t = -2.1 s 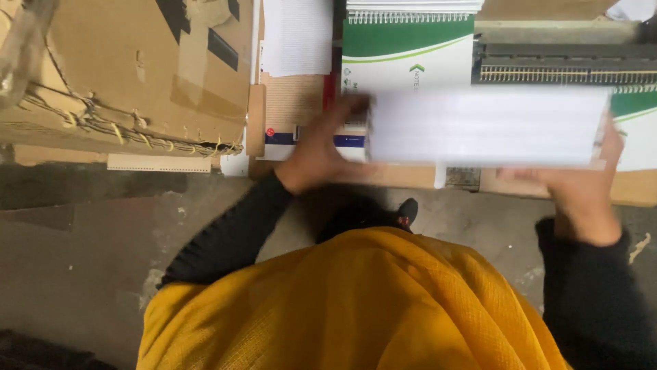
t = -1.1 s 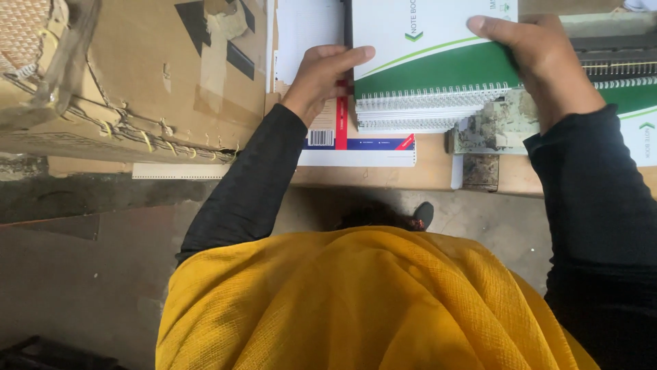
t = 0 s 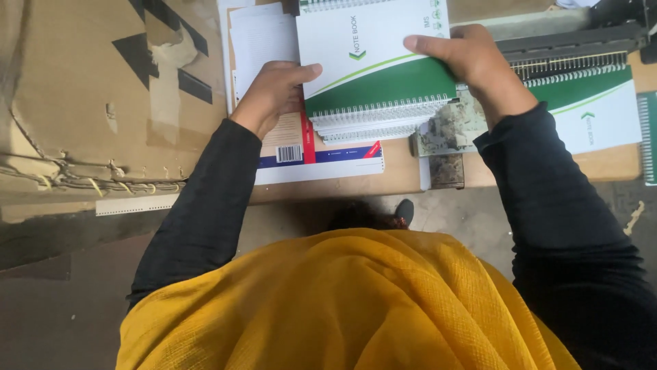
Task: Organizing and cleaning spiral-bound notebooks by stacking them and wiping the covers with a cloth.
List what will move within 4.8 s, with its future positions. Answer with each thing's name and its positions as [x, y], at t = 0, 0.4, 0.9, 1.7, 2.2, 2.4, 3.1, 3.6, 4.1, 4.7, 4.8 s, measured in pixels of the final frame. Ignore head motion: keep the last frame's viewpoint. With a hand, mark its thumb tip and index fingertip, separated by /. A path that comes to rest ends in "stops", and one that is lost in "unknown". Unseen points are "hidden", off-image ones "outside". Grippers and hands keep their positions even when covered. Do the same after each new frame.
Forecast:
stack of green and white spiral notebooks: [585, 113] [585, 113] [585, 113] [585, 113] [602, 114] [595, 130] [571, 106] [550, 121] [613, 99] [414, 17] [397, 19]
left hand: [321, 67]/[320, 79] [321, 70]/[328, 80] [306, 44]/[322, 54] [529, 172]/[520, 162] [580, 125]/[543, 139] [568, 148]/[525, 145] [524, 131]/[516, 83] [489, 138]/[488, 94] [584, 144]/[513, 90] [351, 54]/[332, 74] [330, 46]/[293, 81]
right hand: [407, 43]/[415, 45] [408, 44]/[418, 44] [420, 40]/[419, 38] outside [648, 106]/[635, 110] [650, 133]/[636, 123] [609, 124]/[627, 80] [582, 135]/[593, 112] [631, 142]/outside [495, 23]/[496, 34] [467, 23]/[474, 41]

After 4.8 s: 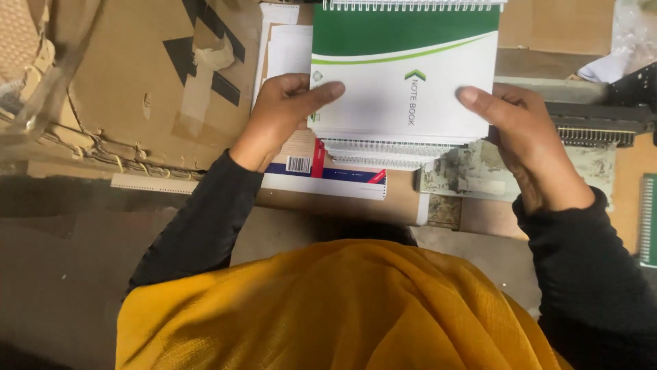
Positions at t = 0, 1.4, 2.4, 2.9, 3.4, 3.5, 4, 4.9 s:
left hand: [340, 86]/[304, 108] [343, 90]/[292, 98] [307, 47]/[324, 62] [261, 110]/[283, 95] [291, 113]/[312, 89] [289, 122]/[303, 112] [403, 197]/[412, 180] [420, 177]/[428, 170]
right hand: [460, 90]/[467, 104] [438, 92]/[466, 89] [474, 95]/[468, 80] [546, 185]/[507, 159] [561, 222]/[526, 209] [568, 228]/[540, 215] [544, 234]/[543, 226] [551, 226]/[544, 224]

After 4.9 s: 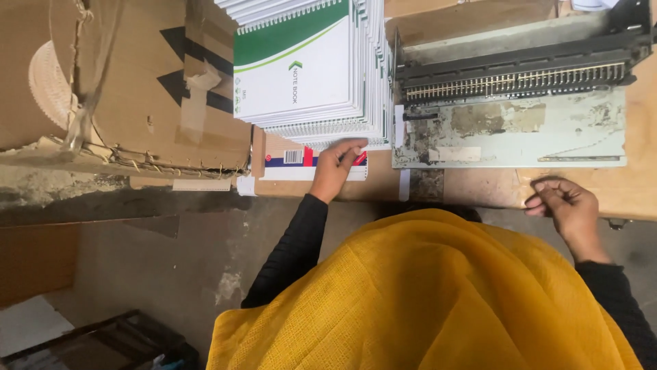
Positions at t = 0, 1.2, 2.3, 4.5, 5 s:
left hand: [356, 149]/[366, 142] [366, 167]/[376, 159] [380, 207]/[392, 189] unknown
right hand: [539, 187]/[533, 187] [556, 190]/[549, 186] outside outside unknown

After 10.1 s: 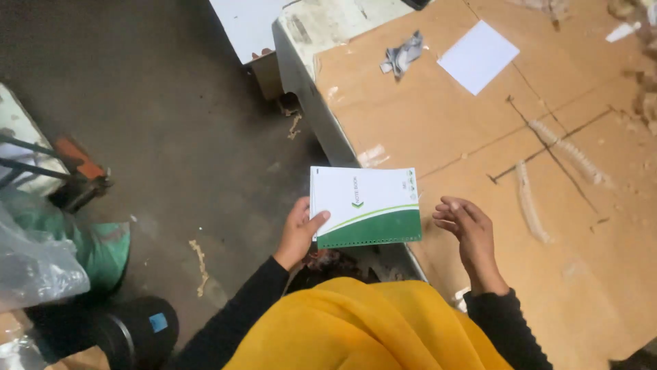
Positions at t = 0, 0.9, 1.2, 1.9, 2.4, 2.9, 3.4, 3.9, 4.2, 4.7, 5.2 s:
green and white notebook cover: [365, 207] [410, 97] [413, 100] [424, 97] [424, 109] [422, 61] outside outside outside outside outside
punched white notebook pages with printed title sheet: [364, 209] [397, 138] [405, 146] stops
blue-grey cloth: [403, 56] [405, 51] [491, 86] [420, 205] [412, 179] [431, 168] [435, 82] [367, 71] [365, 73] [404, 70] [380, 50]
left hand: [327, 209]/[320, 196] [378, 120]/[366, 111] [366, 113]/[370, 113] [378, 112]/[394, 94] [372, 122]/[391, 94] [379, 65]/[382, 53] [359, 12]/outside [342, 19]/outside [344, 16]/outside stops
right hand: [452, 199]/[444, 195] [424, 43]/[423, 42] [508, 66]/[511, 57] [443, 196]/[444, 188] [428, 159]/[440, 163] [449, 141]/[457, 142] [429, 55]/[441, 53] [339, 30]/[365, 22] [338, 39]/[360, 23] [373, 38]/[394, 23] [366, 16]/outside

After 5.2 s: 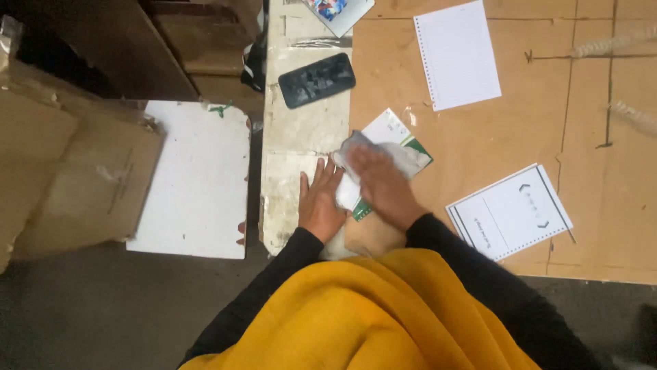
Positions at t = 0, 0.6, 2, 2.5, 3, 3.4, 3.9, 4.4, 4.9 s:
green and white notebook cover: [382, 162] [384, 164] [378, 152] [374, 134] [372, 142] [370, 142] [375, 138] [376, 142] [381, 148]
blue-grey cloth: [378, 159] [378, 190] [371, 185] [383, 173] [390, 110] [380, 113] [381, 167] [400, 148] [402, 193]
left hand: [347, 206]/[340, 163] [349, 211]/[341, 163] [324, 191]/[330, 152] [329, 188]/[334, 155] [328, 190]/[341, 159] [333, 191]/[341, 160] [333, 190]/[341, 159] [332, 189]/[342, 160] [338, 188]/[344, 161]
right hand: [361, 176]/[354, 145] [361, 217]/[355, 183] [349, 233]/[338, 199] [368, 211]/[361, 177] [370, 151]/[362, 116] [355, 156]/[342, 124] [365, 199]/[355, 169] [385, 170]/[380, 139] [394, 211]/[387, 201]

